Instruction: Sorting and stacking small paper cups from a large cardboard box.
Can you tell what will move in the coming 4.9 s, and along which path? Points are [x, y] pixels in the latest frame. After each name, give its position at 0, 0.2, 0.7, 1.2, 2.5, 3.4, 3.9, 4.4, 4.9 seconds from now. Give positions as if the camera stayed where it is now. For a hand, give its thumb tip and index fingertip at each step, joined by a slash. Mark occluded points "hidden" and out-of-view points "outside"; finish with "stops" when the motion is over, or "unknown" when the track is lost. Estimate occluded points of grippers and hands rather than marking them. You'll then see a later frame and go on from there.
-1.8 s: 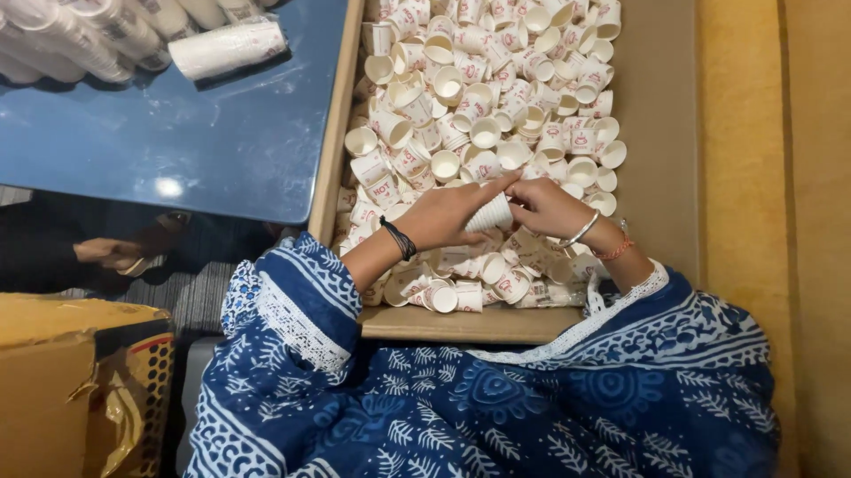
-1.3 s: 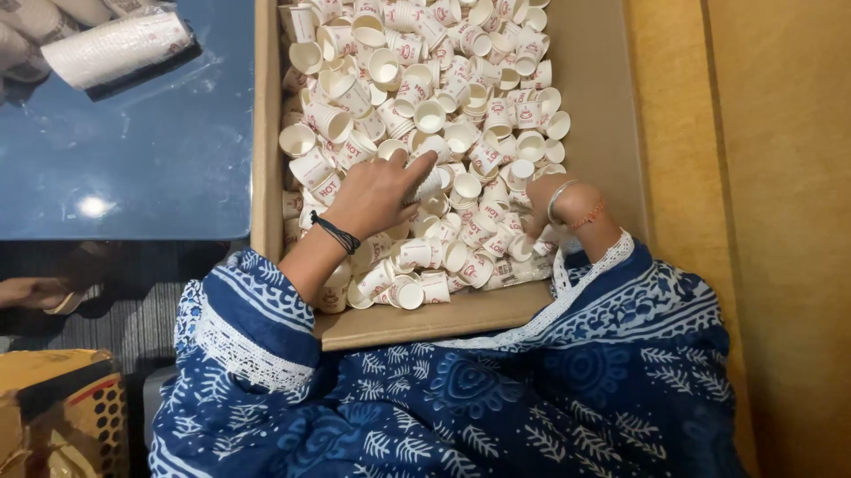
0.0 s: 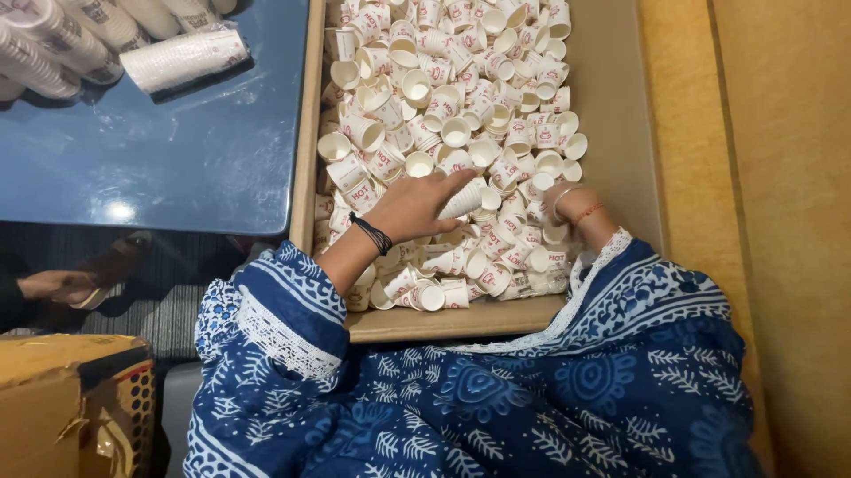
tall stack of paper cups: [459, 200] [457, 200] [468, 217] [468, 206] [467, 184] [501, 190] [624, 73] [630, 69] [601, 78]
clear plastic sleeve: hidden hidden hidden hidden hidden hidden [549, 239] [533, 185] [420, 133]
small paper cup: [540, 207] [540, 189] hidden hidden hidden hidden hidden hidden hidden
left hand: [454, 227]/[475, 170] [453, 227]/[469, 168] [454, 245]/[495, 188] [455, 235]/[486, 179] [456, 219]/[470, 148] [486, 218]/[505, 163] [533, 251]/[537, 230] [520, 174]/[519, 158] [363, 105]/[361, 93]
right hand: [555, 224]/[566, 215] [551, 177]/[550, 181] [499, 191]/[495, 182] [528, 228]/[525, 209] [510, 200]/[490, 194] [513, 177]/[472, 180] [664, 93]/[617, 71] [679, 101]/[623, 63] [651, 96]/[593, 77]

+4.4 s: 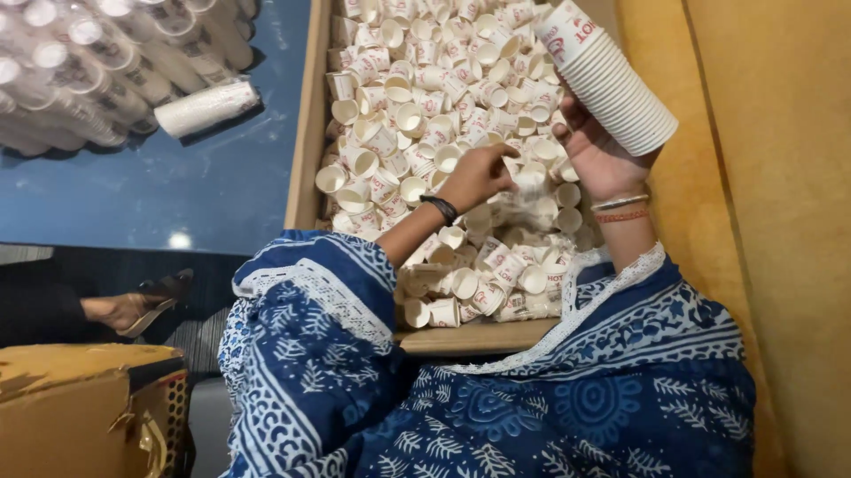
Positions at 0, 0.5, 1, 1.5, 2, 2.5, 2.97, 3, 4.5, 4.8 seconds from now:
tall stack of paper cups: [606, 80] [582, 90] [581, 89] [577, 95] [569, 97] [572, 99] [544, 109] [540, 109] [516, 120] [506, 123]
clear plastic sleeve: [529, 197] [417, 152] [389, 160] [369, 155] [370, 144] [448, 143] [435, 145] [431, 142] [410, 135] [416, 133]
left hand: [516, 186]/[514, 171] [364, 130]/[361, 120] [430, 222]/[428, 217] [438, 212]/[413, 197] [415, 186]/[409, 176] [427, 173]/[429, 166] [398, 153]/[406, 147] [396, 153]/[404, 143] [388, 140]/[389, 140] [409, 152]/[408, 148]
right hand: [657, 106]/[600, 74] [631, 103]/[575, 90] [636, 102]/[576, 92] [639, 111]/[572, 97] [634, 115]/[567, 98] [644, 111]/[571, 93] [632, 115]/[542, 85] [628, 117]/[539, 86] [594, 110]/[513, 94] [581, 112]/[499, 97]

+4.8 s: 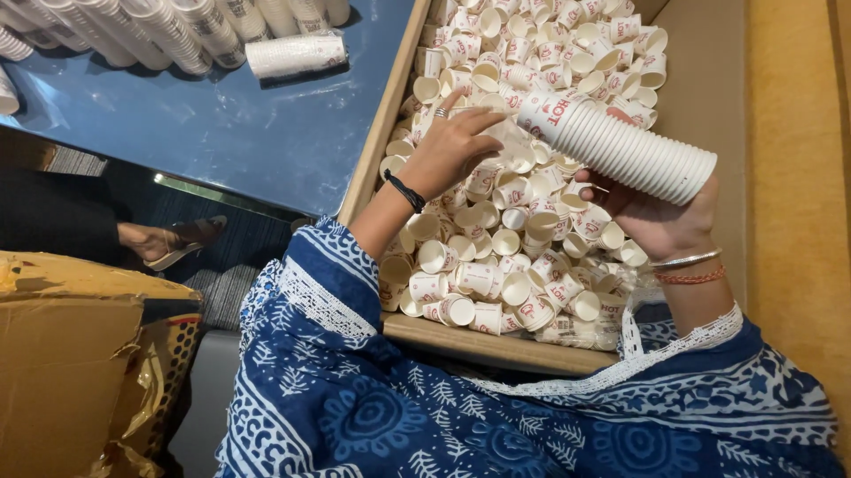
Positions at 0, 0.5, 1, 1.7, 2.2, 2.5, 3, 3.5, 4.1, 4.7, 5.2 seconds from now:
tall stack of paper cups: [616, 146] [589, 163] [606, 165] [596, 162] [585, 172] [576, 181] [560, 183] [561, 188] [543, 223] [541, 197] [548, 187]
clear plastic sleeve: [508, 139] [496, 157] [504, 157] [504, 156] [486, 175] [482, 178] [511, 189] [521, 192] [476, 268] [498, 248] [524, 226]
left hand: [496, 156]/[496, 153] [495, 156]/[490, 157] [497, 168]/[512, 157] [482, 154]/[482, 157] [487, 141]/[480, 147] [481, 143]/[483, 142] [515, 181]/[518, 173] [529, 181]/[537, 169] [564, 214]/[552, 195] [549, 185]/[538, 170] [543, 177]/[535, 162]
right hand: [709, 149]/[609, 119] [646, 156]/[584, 134] [711, 160]/[599, 132] [658, 163]/[591, 137] [645, 164]/[577, 144] [628, 175]/[566, 155] [577, 192]/[580, 154] [601, 187]/[612, 164] [619, 186]/[597, 147] [565, 199]/[565, 168] [576, 184]/[585, 179]

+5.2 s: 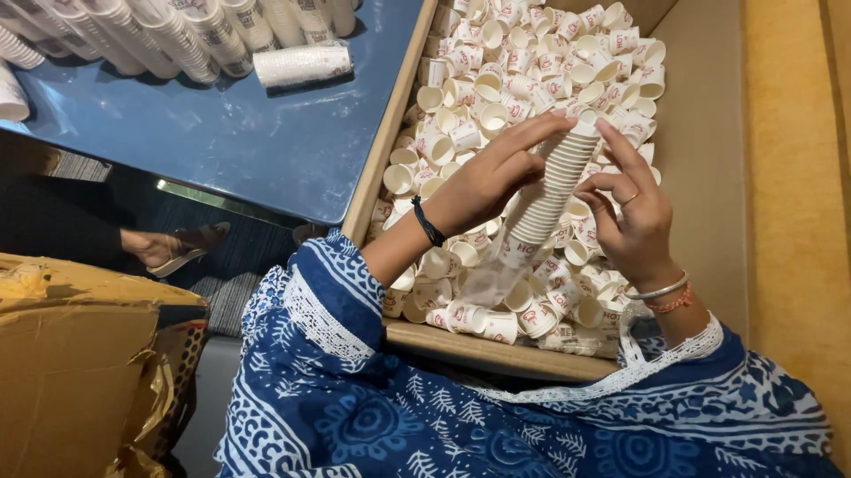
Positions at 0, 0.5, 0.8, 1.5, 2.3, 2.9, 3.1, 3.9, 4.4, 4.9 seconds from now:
tall stack of paper cups: [549, 190] [564, 205] [560, 179] [574, 176] [573, 188] [563, 181] [576, 166] [535, 192] [495, 237] [529, 151]
clear plastic sleeve: [525, 228] [559, 215] [555, 182] [569, 181] [567, 191] [556, 186] [571, 171] [535, 195] [494, 245] [529, 151]
left hand: [544, 180]/[536, 165] [539, 181]/[534, 146] [581, 232]/[629, 284] [537, 289]/[674, 377] [485, 274]/[646, 339] [442, 360]/[541, 335] [418, 418]/[506, 363] [534, 235]/[550, 154] [525, 200]/[502, 181] [462, 124]/[461, 148]
right hand: [577, 187]/[586, 182] [601, 176]/[610, 179] [633, 161]/[631, 162] [644, 152]/[642, 158] [628, 154]/[631, 149] [627, 147]/[632, 146] [627, 142]/[634, 143] [600, 147]/[593, 141] [539, 195]/[532, 157] [558, 171]/[562, 134]

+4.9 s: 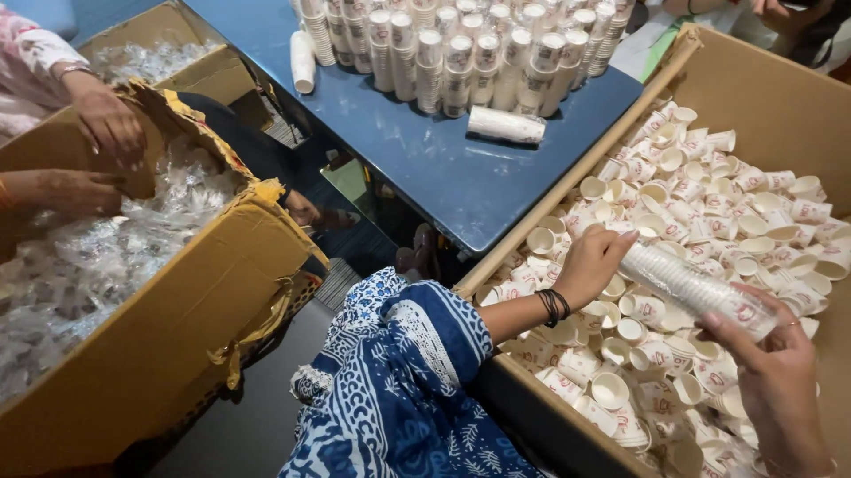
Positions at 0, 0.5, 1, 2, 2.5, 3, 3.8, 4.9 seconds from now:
tall stack of paper cups: [691, 288] [690, 279] [490, 96] [482, 117] stops
clear plastic sleeve: [691, 288] [690, 279] [490, 96] [482, 117] stops
left hand: [632, 237]/[616, 256] [636, 273]/[648, 227] [501, 129]/[474, 112] [441, 138]/[417, 108] [701, 307]/[701, 271] [626, 371]/[655, 372] [605, 379]/[604, 372] [683, 364]/[693, 304]
right hand: [716, 319]/[732, 289] [701, 330]/[724, 280] [649, 374]/[647, 340] [694, 419]/[683, 397] [655, 409]/[644, 401] [666, 412]/[654, 397] [711, 380]/[696, 349] [702, 354]/[698, 320]

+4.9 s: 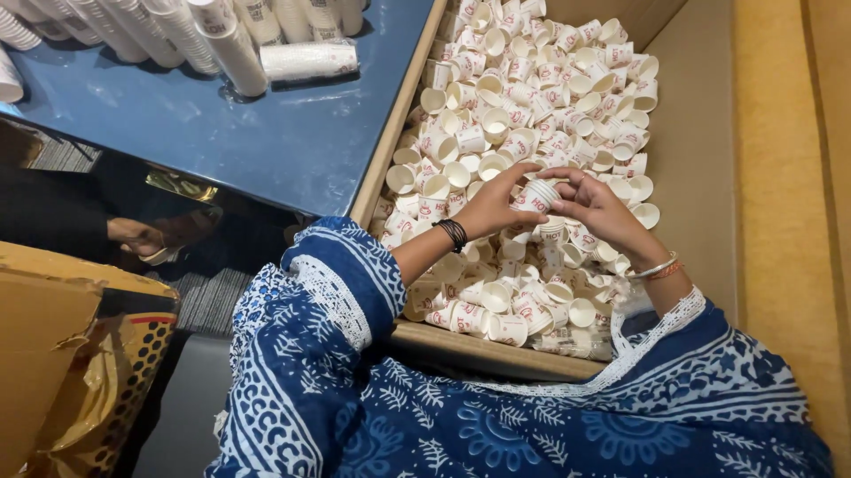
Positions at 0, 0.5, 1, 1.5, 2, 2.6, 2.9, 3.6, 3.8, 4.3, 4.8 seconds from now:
short stack of paper cups: [536, 197] [525, 211] [520, 199] [530, 204] [526, 214] [545, 222] [535, 216] [542, 218] [541, 218] [534, 219] [541, 208]
left hand: [543, 220]/[535, 164] [532, 233]/[527, 197] [528, 217]/[521, 187] [543, 231]/[538, 185] [537, 234]/[532, 192] [552, 254]/[568, 205] [541, 241]/[541, 196] [538, 248]/[563, 190] [535, 246]/[560, 190] [526, 244]/[549, 192] [534, 241]/[551, 169]
right hand: [552, 205]/[540, 177] [547, 212]/[542, 208] [568, 194]/[558, 191] [557, 219]/[551, 215] [582, 256]/[587, 223] [553, 221]/[547, 183] [621, 232]/[619, 217] [591, 203]/[585, 204] [609, 265]/[608, 264] [612, 253]/[599, 250] [562, 202]/[558, 177]

